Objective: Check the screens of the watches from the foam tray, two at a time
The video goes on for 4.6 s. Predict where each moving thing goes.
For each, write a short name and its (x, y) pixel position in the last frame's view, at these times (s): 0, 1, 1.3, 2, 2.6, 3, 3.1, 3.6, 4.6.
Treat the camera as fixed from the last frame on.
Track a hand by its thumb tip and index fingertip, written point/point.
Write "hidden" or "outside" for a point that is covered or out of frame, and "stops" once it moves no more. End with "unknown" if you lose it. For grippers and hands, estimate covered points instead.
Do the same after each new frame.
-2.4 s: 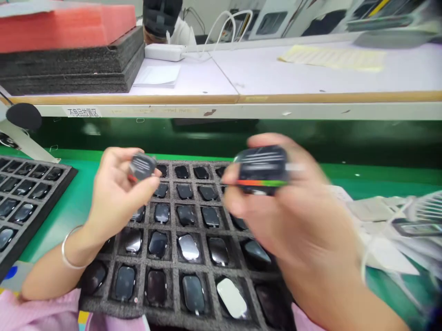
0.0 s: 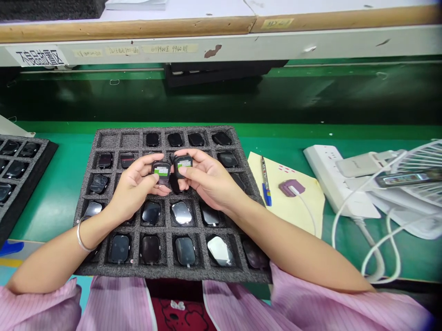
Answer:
black square smartwatch: (162, 172) (156, 166) (156, 164) (155, 155) (166, 129) (164, 130) (164, 131) (165, 133) (159, 165)
black square smartwatch: (183, 166) (180, 164) (180, 163) (181, 156) (191, 129) (188, 131) (188, 132) (188, 134) (181, 166)
left hand: (165, 177)/(162, 157) (157, 181)/(156, 152) (158, 179)/(155, 147) (161, 170)/(155, 135) (169, 148)/(167, 105) (169, 149)/(165, 109) (169, 149)/(165, 109) (169, 151)/(166, 112) (164, 180)/(160, 149)
right hand: (174, 171)/(175, 156) (180, 177)/(175, 150) (179, 176)/(175, 151) (180, 165)/(175, 141) (197, 107)/(185, 112) (191, 111)/(182, 115) (192, 111)/(181, 115) (194, 113)/(182, 118) (180, 181)/(176, 154)

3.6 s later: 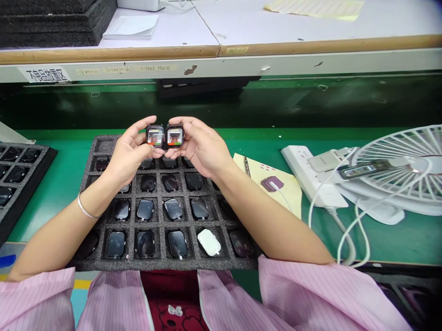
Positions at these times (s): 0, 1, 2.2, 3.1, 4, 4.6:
black square smartwatch: (155, 136) (152, 165) (150, 149) (153, 123) (154, 136) (154, 143)
black square smartwatch: (175, 136) (171, 165) (175, 150) (178, 124) (175, 138) (175, 144)
left hand: (160, 151)/(156, 119) (156, 178)/(152, 151) (160, 161)/(151, 132) (162, 137)/(151, 100) (164, 152)/(155, 119) (165, 153)/(155, 128)
right hand: (177, 119)/(170, 124) (171, 178)/(167, 155) (173, 161)/(170, 138) (174, 133)/(171, 108) (176, 152)/(171, 124) (174, 147)/(170, 132)

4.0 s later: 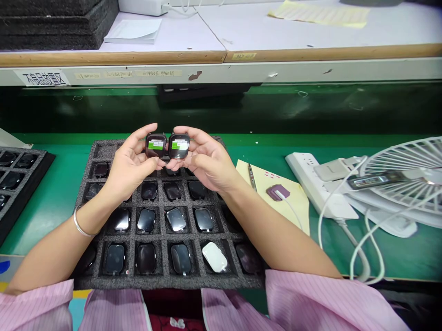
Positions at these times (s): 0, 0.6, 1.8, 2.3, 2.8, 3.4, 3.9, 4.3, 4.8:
black square smartwatch: (156, 144) (156, 152) (136, 143) hidden hidden (147, 181) (149, 184) stops
black square smartwatch: (179, 146) (179, 152) (228, 147) (204, 159) (185, 168) (168, 180) (168, 184) stops
left hand: (167, 161)/(157, 126) (168, 163)/(158, 135) (143, 145)/(145, 129) unknown
right hand: (180, 162)/(174, 131) (177, 156)/(173, 139) (219, 132)/(198, 133) unknown

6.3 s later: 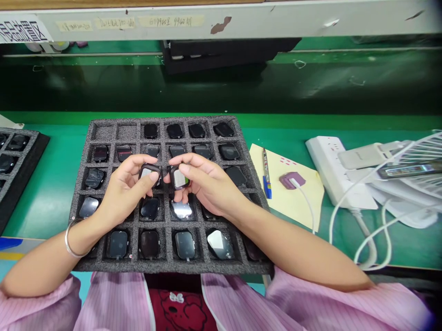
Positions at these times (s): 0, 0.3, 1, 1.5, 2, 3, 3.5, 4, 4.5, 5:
black square smartwatch: (180, 177) (178, 172) (180, 172) (181, 166) (180, 167) (184, 166) (183, 167) (184, 166) (181, 166) (181, 169)
left hand: (162, 176)/(156, 162) (163, 174)/(153, 160) (162, 173)/(153, 166) (162, 185)/(154, 159) (162, 173)/(149, 164) (160, 175)/(152, 159) (158, 174)/(154, 160) (158, 183)/(153, 157) (159, 184)/(153, 157) (161, 173)/(152, 165)
right hand: (172, 169)/(170, 163) (170, 175)/(170, 160) (172, 173)/(172, 160) (175, 178)/(174, 154) (176, 179)/(173, 155) (178, 177)/(177, 152) (176, 172)/(177, 155) (175, 171)/(178, 154) (172, 183)/(175, 155) (173, 176)/(174, 156)

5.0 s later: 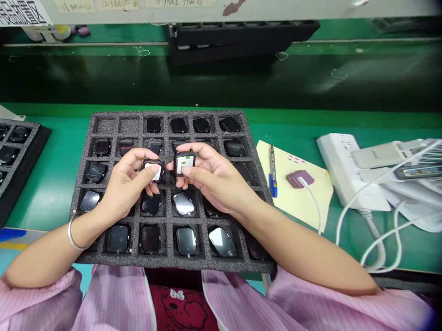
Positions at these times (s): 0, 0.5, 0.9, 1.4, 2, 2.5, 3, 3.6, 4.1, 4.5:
black square smartwatch: (153, 171) (159, 167) (153, 169) (154, 165) (149, 167) (153, 163) (151, 163) (152, 161) (155, 160) (155, 167)
left hand: (164, 167)/(154, 159) (166, 182)/(161, 153) (164, 164)/(153, 158) (160, 180)/(155, 152) (163, 164)/(152, 154) (160, 178)/(156, 147) (163, 175)/(153, 147) (159, 162)/(151, 144) (162, 175)/(153, 142) (160, 157)/(154, 152)
right hand: (176, 171)/(177, 150) (179, 164)/(180, 149) (175, 172)/(179, 150) (179, 160)/(180, 149) (178, 163)/(177, 152) (175, 179)/(178, 150) (174, 178)/(178, 152) (178, 161)/(176, 147) (175, 178)/(177, 146) (181, 159)/(182, 153)

